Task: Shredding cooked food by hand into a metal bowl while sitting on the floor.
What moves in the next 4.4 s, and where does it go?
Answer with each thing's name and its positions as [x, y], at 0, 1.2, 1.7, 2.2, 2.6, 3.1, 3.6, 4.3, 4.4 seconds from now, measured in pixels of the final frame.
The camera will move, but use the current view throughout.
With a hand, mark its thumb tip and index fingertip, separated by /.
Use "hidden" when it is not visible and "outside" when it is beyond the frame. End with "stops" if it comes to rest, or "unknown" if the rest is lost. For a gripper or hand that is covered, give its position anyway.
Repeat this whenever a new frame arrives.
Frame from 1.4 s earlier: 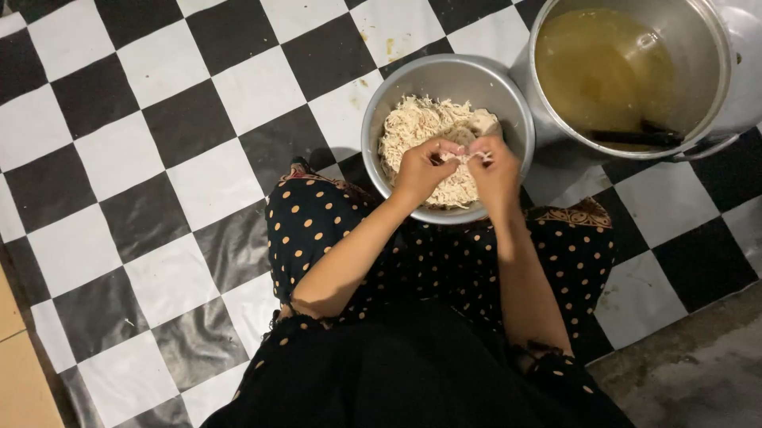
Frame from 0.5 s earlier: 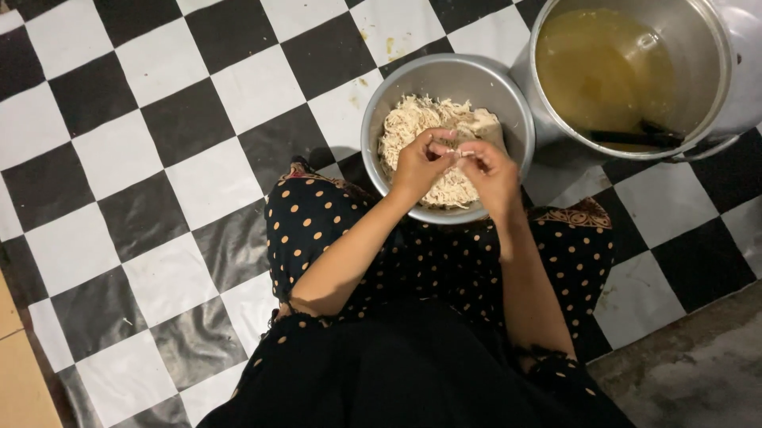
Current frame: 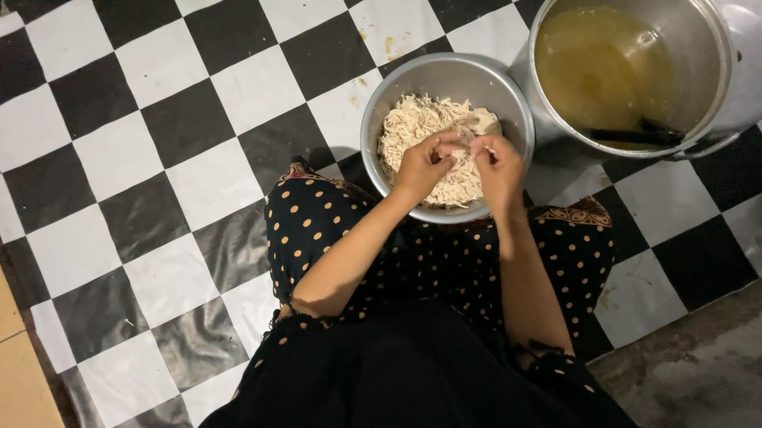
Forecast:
piece of cooked chicken: [461, 151] [465, 143] [456, 125] hidden hidden hidden hidden hidden hidden
left hand: [456, 162]/[458, 136] [460, 153]/[458, 142] [451, 134]/[446, 130] [429, 162]/[428, 155] [441, 149]/[439, 139] [450, 146]/[451, 138] [449, 152]/[446, 143] [454, 154]/[450, 136] [457, 150]/[449, 130]
right hand: [475, 150]/[470, 145] [481, 138]/[480, 112] [479, 134]/[482, 121] [476, 150]/[480, 142] [469, 149]/[467, 141] [466, 153]/[470, 138] [479, 155]/[475, 142] [461, 158]/[464, 141] [476, 148]/[475, 136]

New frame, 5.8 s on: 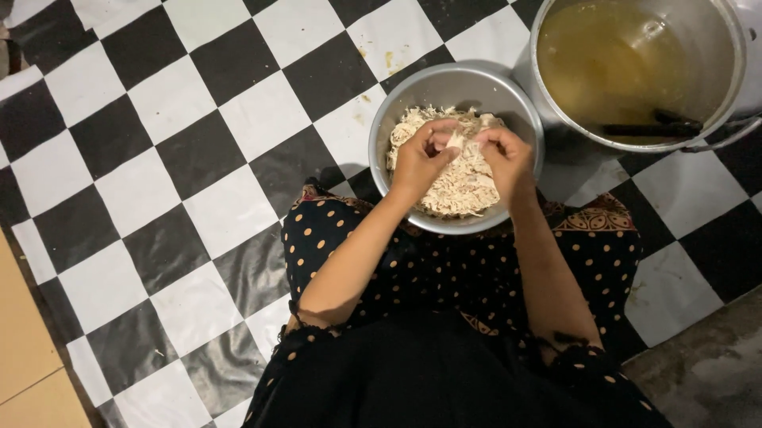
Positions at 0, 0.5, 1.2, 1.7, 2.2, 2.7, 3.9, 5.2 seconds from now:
left hand: [461, 153]/[457, 124] [457, 153]/[452, 116] [462, 159]/[458, 148] [459, 158]/[459, 151] [460, 156]/[456, 134] [459, 157]/[454, 122] [461, 158]/[457, 117] [397, 147]/[398, 149]
right hand: [481, 145]/[474, 140] [470, 150]/[468, 144] [475, 157]/[478, 129] [465, 160]/[465, 142] [470, 149]/[467, 139] [462, 153]/[466, 141] [466, 160]/[471, 144] [467, 142]/[464, 137]

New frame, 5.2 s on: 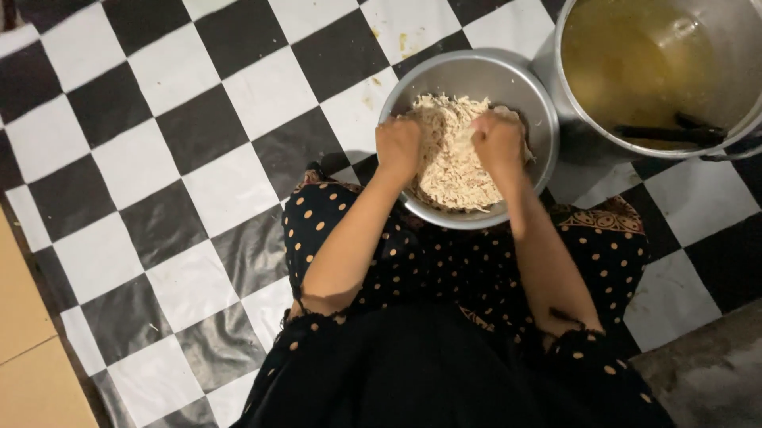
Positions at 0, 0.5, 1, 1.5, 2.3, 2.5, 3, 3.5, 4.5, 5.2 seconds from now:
chunk of cooked chicken: hidden hidden hidden hidden hidden hidden hidden [496, 142] [475, 141] [484, 131]
left hand: [407, 134]/[408, 136] [442, 117]/[442, 113] [455, 122]/[451, 114] [440, 150]/[434, 153] [461, 152]/[459, 142] [457, 146]/[457, 137] [474, 175]/[468, 168] [481, 147]/[478, 139] [475, 152]/[478, 127] [484, 142]/[484, 128]
right hand: [479, 134]/[476, 128] [454, 119]/[453, 108] [485, 107]/[475, 97] [473, 115]/[459, 106] [465, 135]/[466, 129] [478, 131]/[471, 116] [482, 166]/[482, 159] [485, 155]/[484, 133] [482, 154]/[486, 141] [497, 139]/[496, 126]

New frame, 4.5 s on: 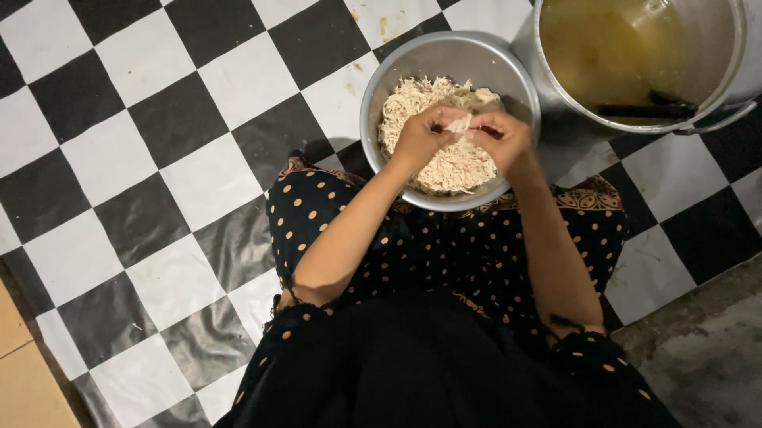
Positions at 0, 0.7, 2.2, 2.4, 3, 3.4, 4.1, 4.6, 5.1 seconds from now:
chunk of cooked chicken: [460, 125] [470, 112] [478, 116] stops
left hand: [459, 136]/[461, 111] [470, 123]/[470, 110] stops
right hand: [467, 137]/[470, 125] [483, 120]/[482, 107] [487, 127]/[490, 120] [490, 124]/[488, 114] [480, 132]/[485, 123] [486, 130]/[488, 120] [486, 126]/[486, 114] [480, 125]/[483, 117] [479, 129]/[484, 121]

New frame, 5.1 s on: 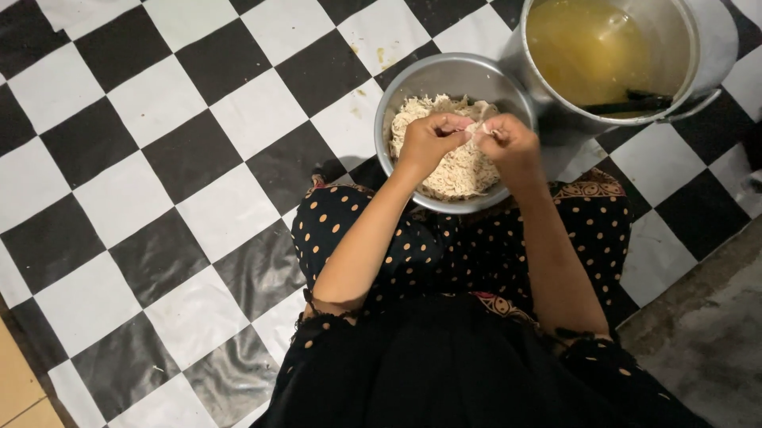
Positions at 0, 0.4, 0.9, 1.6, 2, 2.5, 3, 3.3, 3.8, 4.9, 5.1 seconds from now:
left hand: [469, 138]/[468, 121] [470, 138]/[467, 115] [472, 143]/[473, 127] [467, 140]/[467, 116] [470, 140]/[468, 109] [466, 137]/[459, 97] [467, 136]/[456, 97] [472, 138]/[462, 98] [466, 138]/[458, 95] [418, 147]/[413, 146] [424, 143]/[418, 141]
right hand: [476, 141]/[480, 133] [478, 140]/[479, 132] [476, 143]/[483, 131] [482, 139]/[475, 131] [487, 134]/[479, 128] [487, 134]/[477, 128] [488, 137]/[481, 129] [486, 134]/[480, 127] [485, 136]/[482, 127] [452, 141]/[450, 132] [455, 134]/[459, 126]

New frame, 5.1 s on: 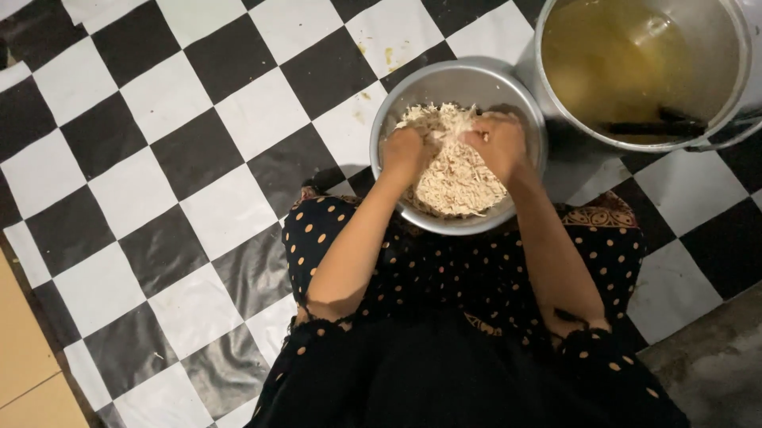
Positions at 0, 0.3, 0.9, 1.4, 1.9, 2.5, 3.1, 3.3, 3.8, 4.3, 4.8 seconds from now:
piece of cooked chicken: hidden [452, 138] [468, 138] [453, 137] [441, 127] [456, 144] [453, 145] [457, 147] [495, 138] hidden hidden
left hand: [429, 149]/[424, 146] [446, 150]/[446, 140] [461, 154]/[457, 138] [451, 148]/[447, 137] [440, 138]/[434, 129] [453, 152]/[449, 145] [449, 155]/[448, 143] [456, 155]/[455, 128] [429, 140]/[425, 135] [434, 147]/[429, 142] [455, 147]/[444, 129]
right hand: [464, 140]/[470, 132] [447, 147]/[457, 121] [468, 142]/[467, 125] [486, 135]/[480, 126] [496, 138]/[485, 133] [463, 156]/[463, 146] [483, 142]/[477, 138] [461, 154]/[461, 143] [482, 136]/[480, 127] [473, 151]/[468, 150] [460, 156]/[461, 149]

